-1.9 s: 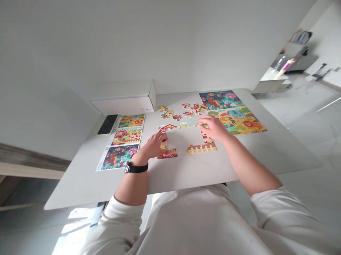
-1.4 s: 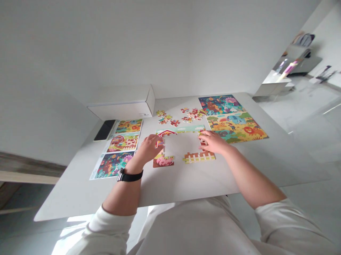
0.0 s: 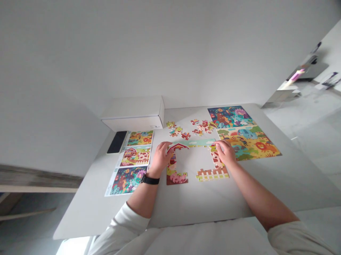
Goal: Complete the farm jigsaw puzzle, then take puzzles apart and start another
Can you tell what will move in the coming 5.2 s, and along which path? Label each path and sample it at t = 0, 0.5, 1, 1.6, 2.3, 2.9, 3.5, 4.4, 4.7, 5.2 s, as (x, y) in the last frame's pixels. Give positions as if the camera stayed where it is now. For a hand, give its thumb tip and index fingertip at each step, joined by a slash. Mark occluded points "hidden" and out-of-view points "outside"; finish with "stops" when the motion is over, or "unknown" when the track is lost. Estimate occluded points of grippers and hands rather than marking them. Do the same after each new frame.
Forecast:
brown and green edge piece: (213, 125) (213, 125) (213, 125) (213, 125) (213, 125) (212, 127) (218, 132) (216, 130) (206, 147) (197, 159)
left hand: (171, 149)/(173, 145) (177, 134)/(177, 127) (184, 131)/(182, 125) (199, 137)/(202, 131) (200, 137)/(203, 132) (197, 136)/(197, 132) (203, 136)/(204, 131) (168, 148)/(167, 143) (191, 153)/(188, 148) (196, 159)/(191, 160)
right hand: (218, 145)/(213, 145) (218, 144)/(213, 145) (219, 143)/(214, 145) (214, 133)/(211, 129) (211, 137)/(207, 135) (214, 132)/(211, 130) (220, 136)/(219, 131) (217, 132)/(218, 129) (209, 148)/(209, 142) (202, 161)/(200, 153)

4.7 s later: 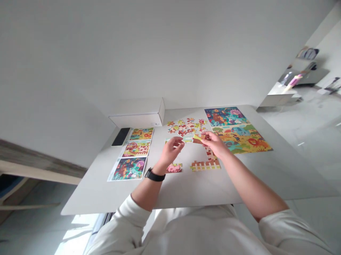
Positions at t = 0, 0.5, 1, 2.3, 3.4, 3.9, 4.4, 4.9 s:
brown and green edge piece: (198, 139) (191, 151) (191, 150) (187, 166) stops
left hand: (184, 144)/(182, 140) (188, 149)/(185, 151) (189, 149)/(185, 152) (181, 165)/(178, 163) (179, 160)/(179, 161) (173, 158)/(173, 142) (171, 162)/(173, 143) (171, 162)/(172, 144)
right hand: (201, 140)/(202, 135) (195, 152)/(194, 146) (194, 151)/(194, 146) (192, 170)/(188, 167) (191, 168)/(188, 165) (209, 151)/(205, 144) (209, 155)/(205, 145) (210, 155)/(206, 145)

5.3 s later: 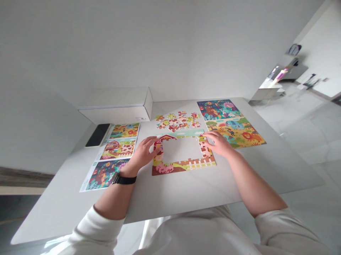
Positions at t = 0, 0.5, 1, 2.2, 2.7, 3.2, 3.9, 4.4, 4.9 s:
yellow, red and pink puzzle piece: (195, 123) (195, 123) (195, 123) (198, 121) (198, 123) (190, 139) (189, 140) (199, 137) (198, 139)
left hand: (160, 148)/(160, 140) (158, 146)/(159, 144) (159, 147)/(160, 148) (159, 147)/(159, 144) (160, 145)/(159, 142) (185, 139)/(183, 137) (186, 140)/(183, 144) (186, 142)/(183, 142) (186, 143)/(184, 141)
right hand: (205, 143)/(201, 136) (204, 143)/(199, 141) (203, 142)/(198, 142) (199, 127)/(196, 123) (198, 127)/(199, 119) (192, 138)/(192, 133) (194, 138)/(195, 137) (201, 135)/(203, 134) (200, 137)/(202, 136)

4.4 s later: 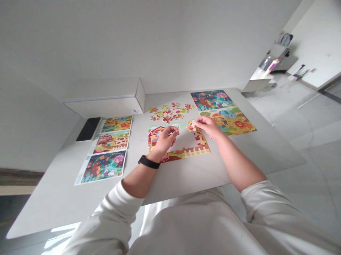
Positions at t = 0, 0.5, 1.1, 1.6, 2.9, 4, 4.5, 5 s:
yellow, red and pink puzzle piece: (192, 126) (191, 128) (191, 134) (192, 141) (187, 142) (182, 139) stops
left hand: (180, 131)/(177, 132) (180, 133)/(178, 132) (180, 136)/(180, 133) (181, 137)/(181, 134) (180, 134)/(179, 133) (181, 142)/(184, 141) (160, 123)/(163, 130) (158, 132)/(161, 137)
right hand: (194, 124)/(197, 124) (193, 127)/(195, 126) (191, 132)/(193, 132) (192, 140)/(193, 138) (188, 140)/(189, 137) (193, 129)/(191, 129) (192, 131)/(191, 132) (191, 132)/(188, 131)

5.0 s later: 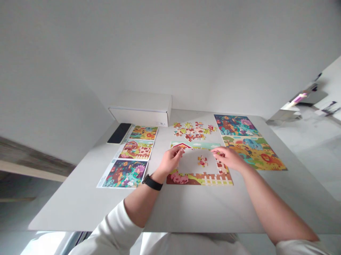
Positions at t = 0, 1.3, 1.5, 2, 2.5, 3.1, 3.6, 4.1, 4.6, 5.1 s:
cream and brown cow-spotted puzzle piece: (210, 128) (200, 125) (199, 126) (210, 131) (221, 148) (213, 154) (215, 158) (216, 164) (215, 167) (216, 169)
left hand: (183, 149)/(184, 154) (185, 151)/(186, 153) (184, 151)/(186, 153) (186, 153)/(187, 154) (213, 154)/(208, 149) (213, 160)/(206, 155) (212, 163)/(208, 156) (209, 162)/(210, 158) (208, 165)/(210, 160) (213, 173)/(217, 173)
right hand: (214, 155)/(211, 153) (199, 133)/(199, 126) (200, 134)/(198, 126) (211, 132)/(214, 131) (220, 152)/(220, 149) (217, 154)/(216, 149) (217, 157)/(216, 155) (218, 165)/(219, 162) (215, 168)/(217, 166) (216, 167)/(216, 166)

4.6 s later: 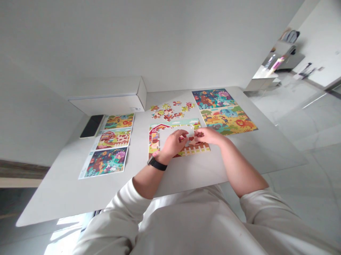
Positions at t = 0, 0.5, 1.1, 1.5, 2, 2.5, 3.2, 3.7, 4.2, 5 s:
cream, green and red puzzle piece: hidden hidden hidden hidden hidden (187, 106) (187, 106) (187, 106) (176, 107) (185, 111)
left hand: (186, 139)/(188, 135) (192, 146)/(195, 144) (191, 148)/(196, 148) (191, 148)/(195, 149) (189, 144)/(193, 142) (183, 139)/(186, 136) (165, 136)/(168, 134) (172, 145)/(176, 142) (171, 145)/(175, 142) (169, 140)/(173, 136)
right hand: (194, 141)/(196, 139) (195, 140)/(194, 140) (198, 138)/(198, 137) (199, 139)/(198, 138) (198, 139)/(197, 138) (197, 136)/(196, 136) (200, 129)/(196, 127) (193, 125)/(191, 124) (168, 114)/(169, 110) (185, 114)/(188, 112)

